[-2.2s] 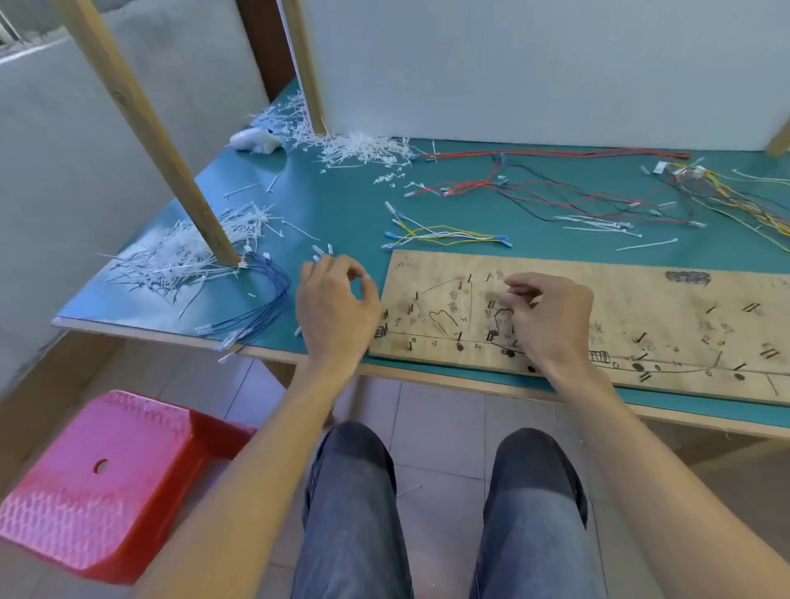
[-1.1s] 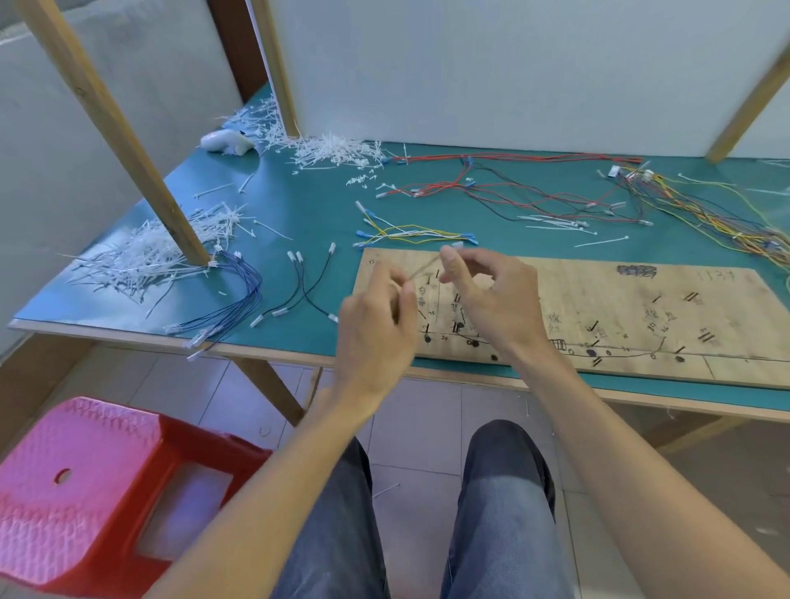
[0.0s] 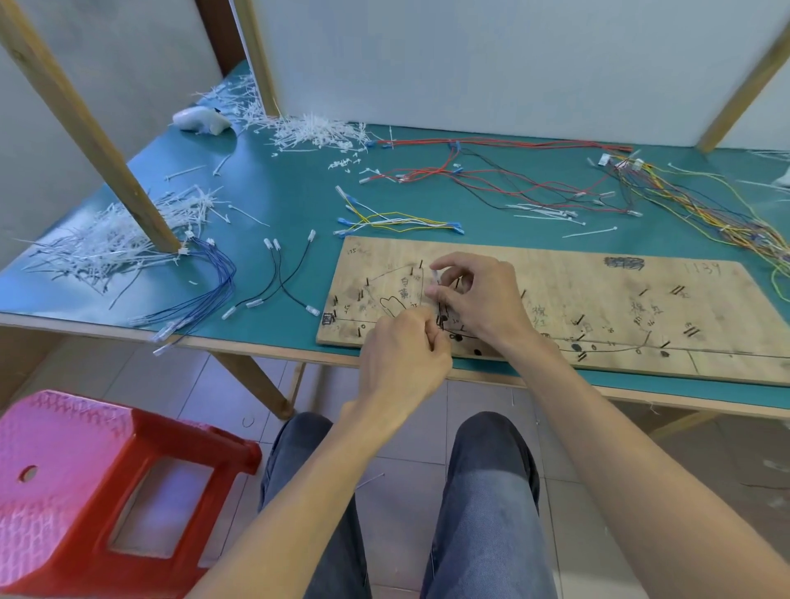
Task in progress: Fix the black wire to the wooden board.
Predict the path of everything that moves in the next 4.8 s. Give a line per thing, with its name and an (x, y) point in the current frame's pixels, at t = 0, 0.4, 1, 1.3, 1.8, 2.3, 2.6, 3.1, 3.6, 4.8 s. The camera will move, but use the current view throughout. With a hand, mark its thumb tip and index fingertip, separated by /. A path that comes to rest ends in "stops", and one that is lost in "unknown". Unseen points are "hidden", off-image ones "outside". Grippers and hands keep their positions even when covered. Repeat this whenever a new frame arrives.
short black wire with white connectors: (438, 314) (440, 317) (447, 314) (443, 314) (440, 326) (436, 340) stops
blue wire pair with white connector: hidden hidden hidden hidden hidden hidden hidden (207, 229) (252, 187) (420, 307)
left hand: (439, 330)/(435, 345) (438, 338)/(434, 350) (452, 324)/(443, 337) (451, 329)/(440, 345) (436, 339)/(430, 360) (345, 278)/(336, 310) (228, 260)/(219, 266) (208, 239)/(199, 226) (238, 193)/(242, 195) (420, 312)/(419, 322)
right hand: (426, 285)/(432, 268) (430, 294)/(439, 269) (438, 274)/(434, 262) (443, 269)/(437, 269) (441, 276)/(436, 272) (437, 309)/(441, 283) (442, 299)/(441, 283) (443, 299)/(440, 284) (447, 286)/(447, 277) (433, 255)/(434, 237)

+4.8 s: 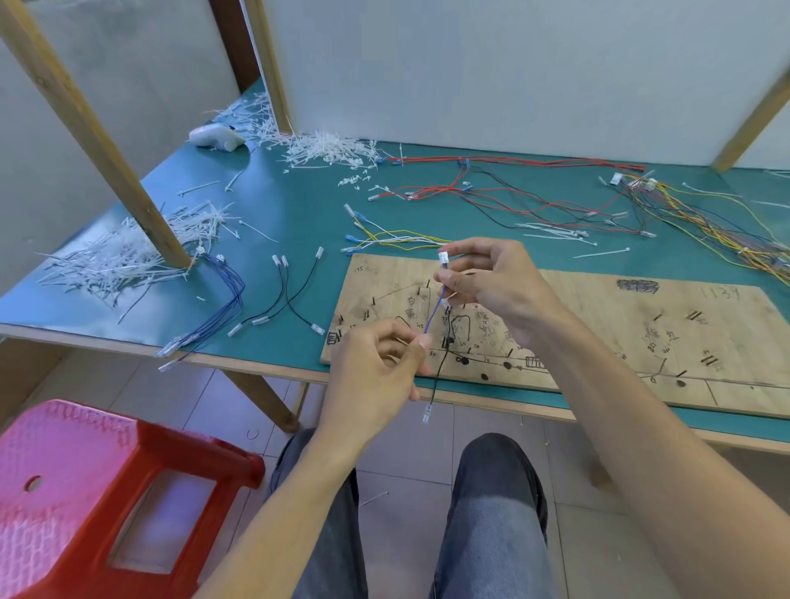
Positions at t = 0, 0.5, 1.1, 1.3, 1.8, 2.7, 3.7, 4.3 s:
blue wire pair with white connector: (426, 330) (423, 341) (444, 359) (440, 362) (423, 363) (445, 346) (421, 337) (414, 353)
left hand: (426, 336)/(424, 346) (405, 319)/(419, 331) (437, 324)/(450, 332) (441, 323)/(455, 328) (441, 325)/(445, 326) (414, 303)/(416, 316) (418, 334)/(416, 361) (406, 369)/(398, 390)
right hand: (440, 277)/(441, 258) (439, 273)/(441, 257) (436, 286)/(442, 270) (433, 290)/(440, 275) (433, 292)/(429, 273) (432, 286)/(426, 280) (424, 268)/(424, 260) (423, 274)/(422, 277)

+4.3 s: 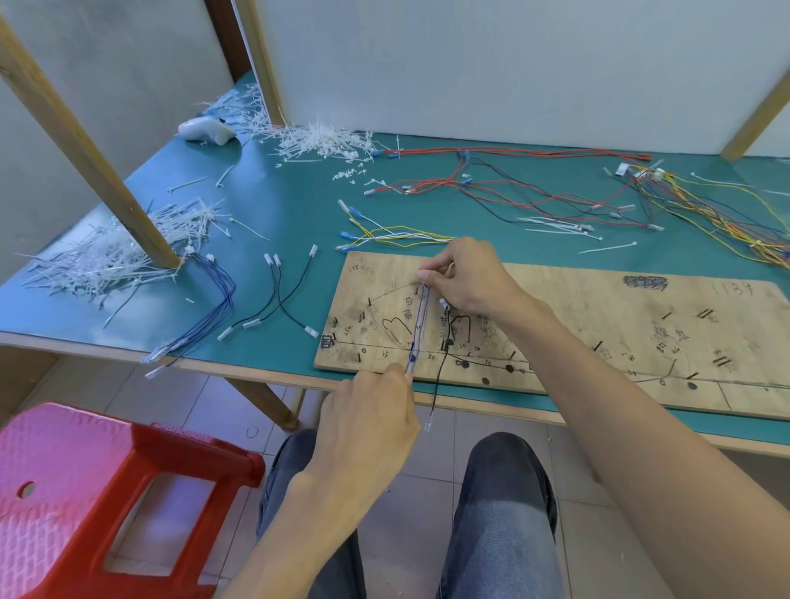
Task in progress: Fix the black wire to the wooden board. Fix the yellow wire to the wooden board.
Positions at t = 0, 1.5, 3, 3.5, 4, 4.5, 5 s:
blue wire pair with white connector: (412, 356) (394, 344) (419, 342) stops
yellow and white wire with blue connectors: hidden hidden (435, 239) (426, 189) (452, 241) (406, 302) (388, 332)
left hand: (403, 374)/(395, 396) (362, 301)/(360, 307) (429, 240)/(429, 231) (414, 191)/(419, 191) (438, 238)/(442, 238) (421, 294)/(411, 310) (402, 341)/(395, 348)
right hand: (421, 273)/(420, 275) (403, 340)/(399, 341) (469, 321)/(463, 314) (468, 321)/(462, 316) (468, 252)/(460, 244) (429, 252)/(436, 259) (412, 281)/(422, 270)

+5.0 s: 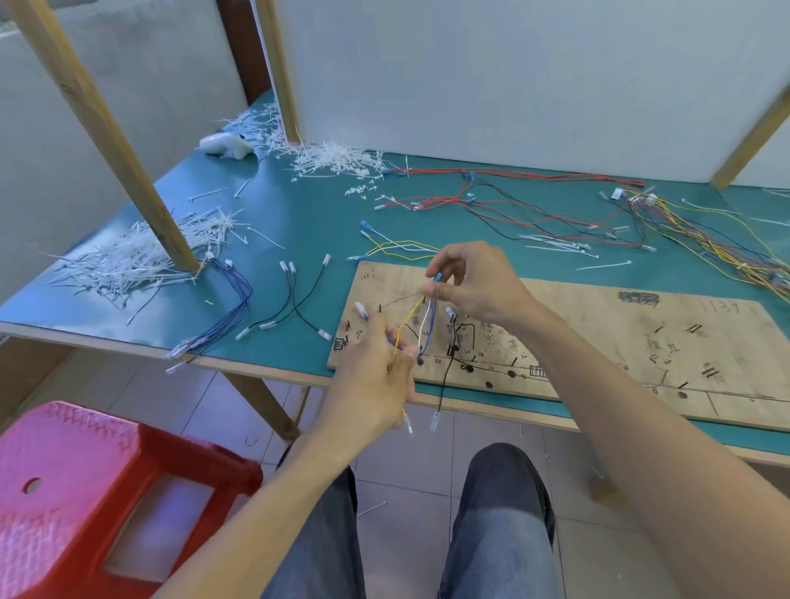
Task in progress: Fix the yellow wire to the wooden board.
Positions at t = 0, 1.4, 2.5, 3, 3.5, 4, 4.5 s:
yellow and white wire with blue connectors: (399, 336) (418, 339) (432, 355) stops
left hand: (411, 344)/(406, 349) (421, 355)/(411, 368) (395, 368)/(420, 345) (408, 384)/(430, 351) (408, 397)/(436, 357) (408, 395)/(436, 354) (409, 389)/(434, 349)
right hand: (421, 289)/(431, 280) (427, 367)/(414, 357) (455, 351)/(453, 348) (452, 312)/(457, 314) (446, 321)/(448, 308) (446, 314)/(455, 314) (444, 306)/(452, 304)

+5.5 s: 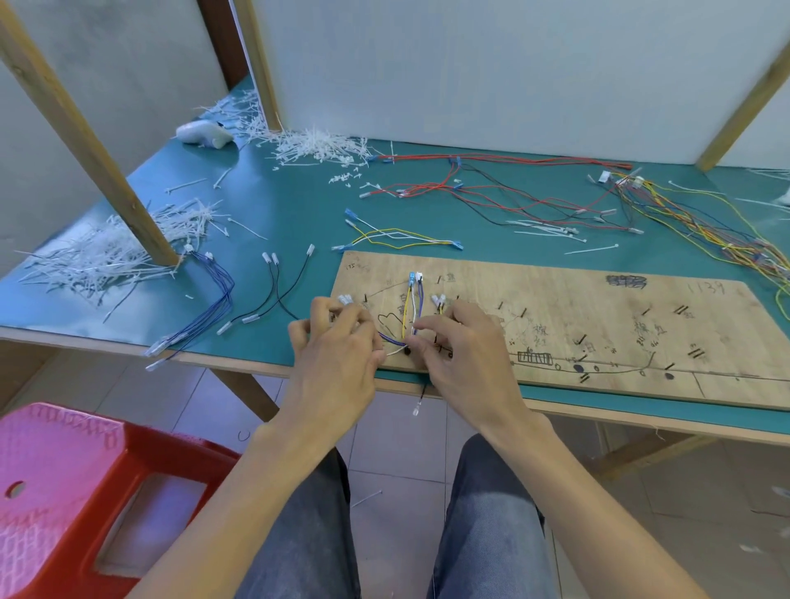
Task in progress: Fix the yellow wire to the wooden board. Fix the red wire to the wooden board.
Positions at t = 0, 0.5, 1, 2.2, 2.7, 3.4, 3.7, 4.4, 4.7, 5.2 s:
long red wire: hidden hidden hidden hidden hidden (510, 142) (509, 144) (503, 145) (505, 147) (534, 87)
left hand: (384, 351)/(377, 346) (351, 317)/(359, 316) (354, 304)/(364, 303) (411, 336)/(409, 331) (386, 306)/(398, 316) (410, 159)/(419, 159) (416, 158)/(422, 157) (436, 157)/(434, 152) (437, 155)/(434, 150) (477, 86)/(470, 91)
right hand: (415, 339)/(418, 327) (405, 337)/(406, 334) (404, 339)/(406, 335) (443, 336)/(440, 325) (473, 260)/(474, 279) (479, 231)/(493, 260) (478, 233)/(496, 259) (476, 233)/(494, 260) (476, 234)/(492, 260) (481, 224)/(489, 258)

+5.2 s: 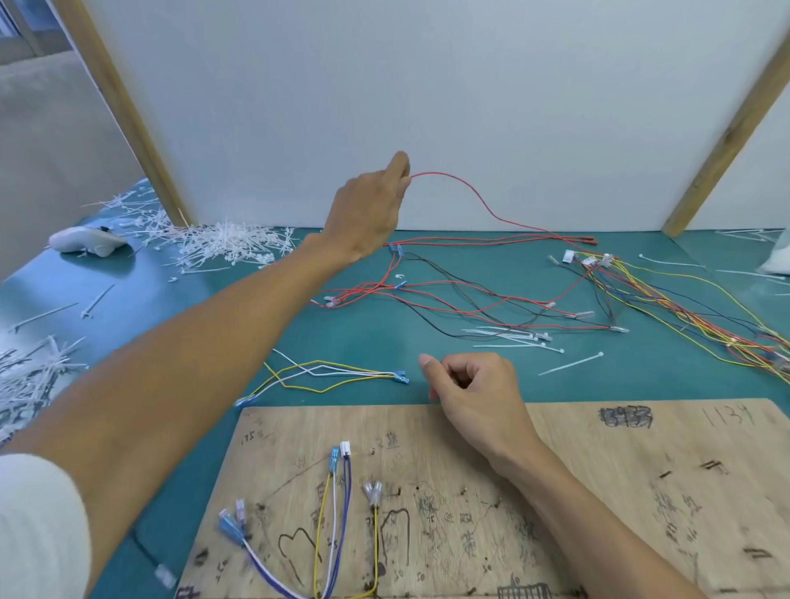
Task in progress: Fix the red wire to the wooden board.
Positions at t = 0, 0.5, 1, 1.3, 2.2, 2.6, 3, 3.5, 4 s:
long red wire: (469, 186) (474, 248) (521, 338) outside outside outside outside outside outside
left hand: (402, 177)/(396, 181) (388, 261)/(382, 272) (304, 432)/(299, 449) (248, 504)/(239, 521) outside (181, 564)/(192, 580) (189, 563)/(192, 577) (173, 567)/(203, 549) outside
right hand: (426, 355)/(442, 400) (498, 306)/(487, 282) (605, 206)/(609, 191) outside/(738, 401) outside outside outside outside outside

